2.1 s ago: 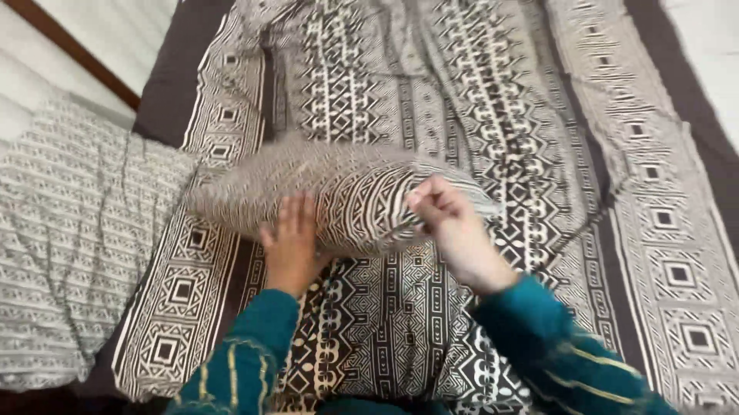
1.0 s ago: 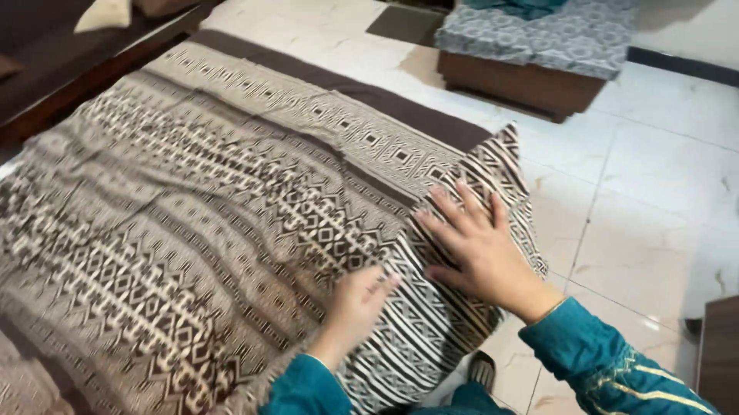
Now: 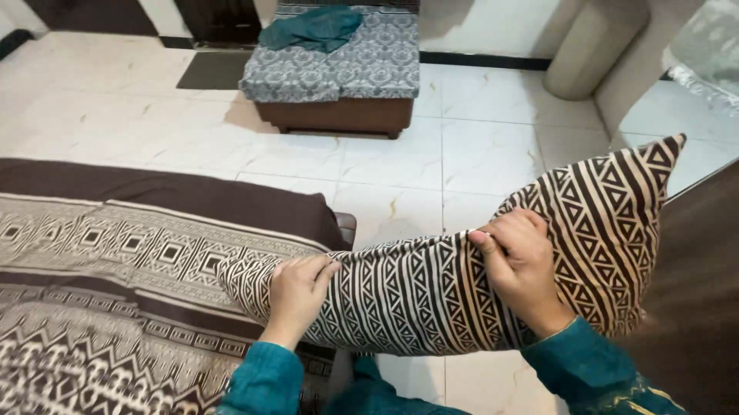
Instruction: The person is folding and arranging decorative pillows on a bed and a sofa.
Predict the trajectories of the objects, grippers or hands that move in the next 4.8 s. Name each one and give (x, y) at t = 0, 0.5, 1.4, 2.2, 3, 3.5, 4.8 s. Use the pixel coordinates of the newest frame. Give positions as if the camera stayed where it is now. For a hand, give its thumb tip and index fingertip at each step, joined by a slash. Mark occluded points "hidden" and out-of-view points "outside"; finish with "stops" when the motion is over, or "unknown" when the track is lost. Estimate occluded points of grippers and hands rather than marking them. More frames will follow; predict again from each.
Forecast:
black-and-white geometric patterned pillow: (445, 288) (412, 141) (371, 25) outside outside outside outside
left hand: (338, 264)/(329, 267) (354, 131)/(350, 139) (315, 33)/(313, 44) (217, 19)/(216, 29) (104, 20)/(106, 30) (60, 6)/(60, 13) outside
right hand: (473, 234)/(480, 240) (491, 121)/(494, 130) (401, 11)/(404, 15) outside outside outside outside

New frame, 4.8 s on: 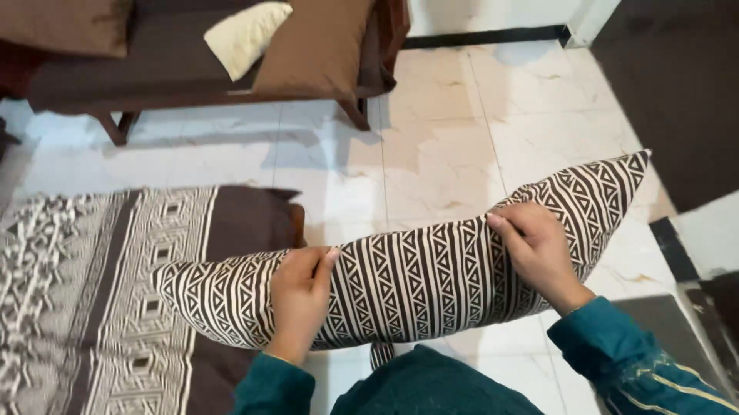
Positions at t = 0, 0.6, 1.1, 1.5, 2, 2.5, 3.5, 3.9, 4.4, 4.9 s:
black-and-white geometric patterned pillow: (409, 280) (338, 106) (324, 97) (325, 90) (331, 60) (319, 13) outside outside hidden hidden
left hand: (332, 252)/(325, 256) (285, 113)/(282, 117) (272, 103)/(270, 109) (273, 102)/(269, 107) (262, 45)/(258, 58) (298, 77)/(286, 59) (188, 104)/(155, 97) (90, 154)/(38, 156) (60, 214)/outside (163, 276)/(131, 329)
right hand: (491, 217)/(494, 218) (412, 94)/(414, 97) (399, 87)/(403, 91) (397, 86)/(401, 89) (389, 32)/(391, 36) (352, 54)/(349, 39) (228, 44)/(215, 24) (125, 81)/(100, 60) (44, 139)/outside (68, 234)/outside

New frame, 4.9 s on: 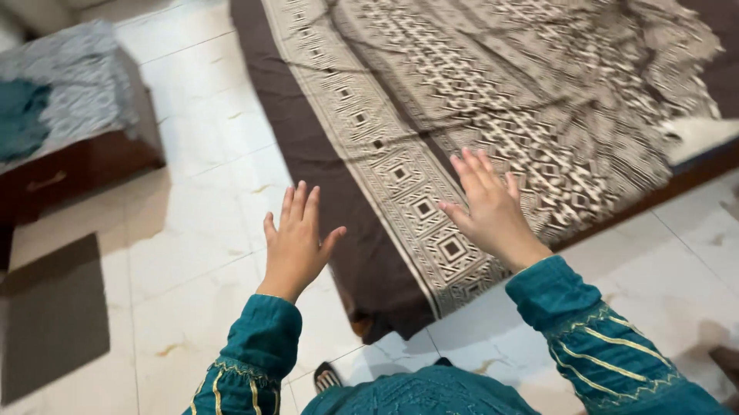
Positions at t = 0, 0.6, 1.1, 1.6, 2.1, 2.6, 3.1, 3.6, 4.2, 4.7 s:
left hand: (343, 231)/(315, 189) (158, 272)/(111, 244) (99, 257)/(48, 239) (89, 165)/(47, 144) (91, 87)/(59, 61) (89, 45)/(65, 19) outside outside outside outside
right hand: (442, 205)/(455, 159) (256, 221)/(251, 173) (185, 190)/(178, 147) (169, 113)/(165, 75) (169, 63)/(171, 27) (154, 27)/outside outside outside outside outside

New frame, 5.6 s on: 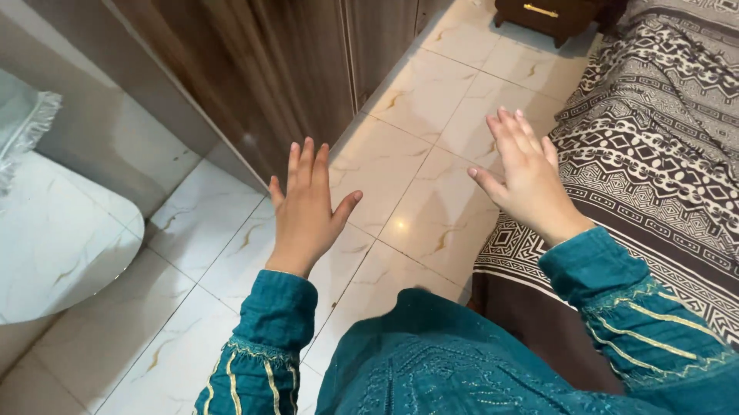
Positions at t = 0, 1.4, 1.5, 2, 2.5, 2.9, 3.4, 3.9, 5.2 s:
left hand: (360, 194)/(322, 146) outside outside outside outside outside outside outside outside
right hand: (474, 174)/(492, 118) outside outside outside outside outside outside outside outside

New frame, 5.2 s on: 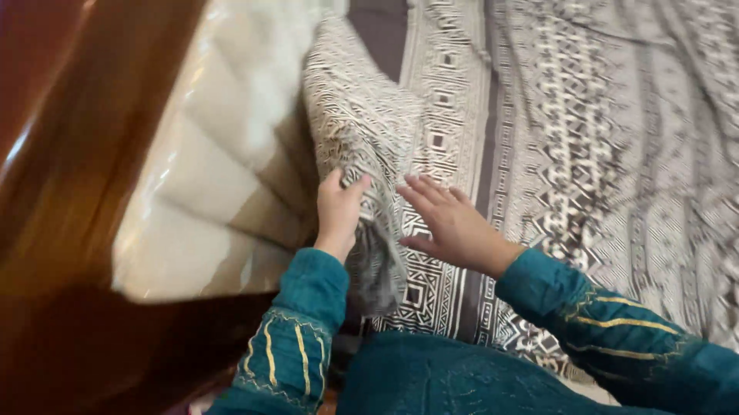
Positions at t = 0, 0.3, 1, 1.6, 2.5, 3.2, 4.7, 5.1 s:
black-and-white geometric patterned pillow: (360, 156) (416, 162) (642, 258) outside outside outside outside outside
left hand: (369, 180)/(362, 181) (463, 135)/(463, 127) outside outside outside outside outside outside
right hand: (404, 242)/(403, 184) (490, 250)/(505, 203) outside outside outside outside outside outside

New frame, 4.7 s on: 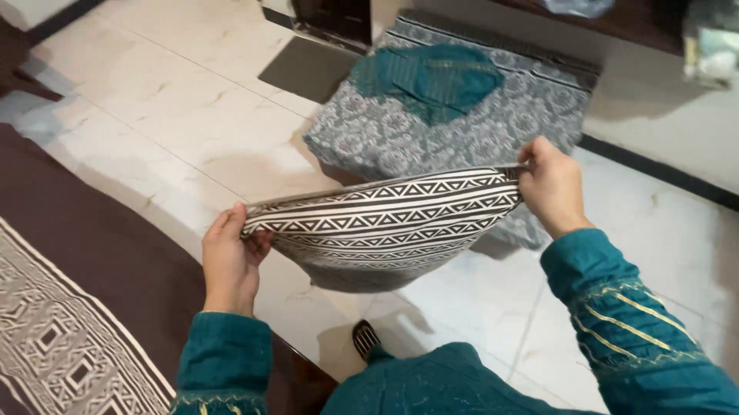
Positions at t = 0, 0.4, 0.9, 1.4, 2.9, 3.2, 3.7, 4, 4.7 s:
black-and-white geometric patterned pillow: (381, 231) (313, 182) (250, 110) (195, 89) outside outside outside outside outside
left hand: (236, 203)/(248, 210) (180, 167)/(194, 173) (121, 127)/(137, 133) (64, 115)/(79, 118) outside outside outside outside outside
right hand: (529, 166)/(526, 156) (428, 117)/(426, 111) (320, 31)/(321, 34) (252, 13)/(253, 18) outside outside outside outside outside

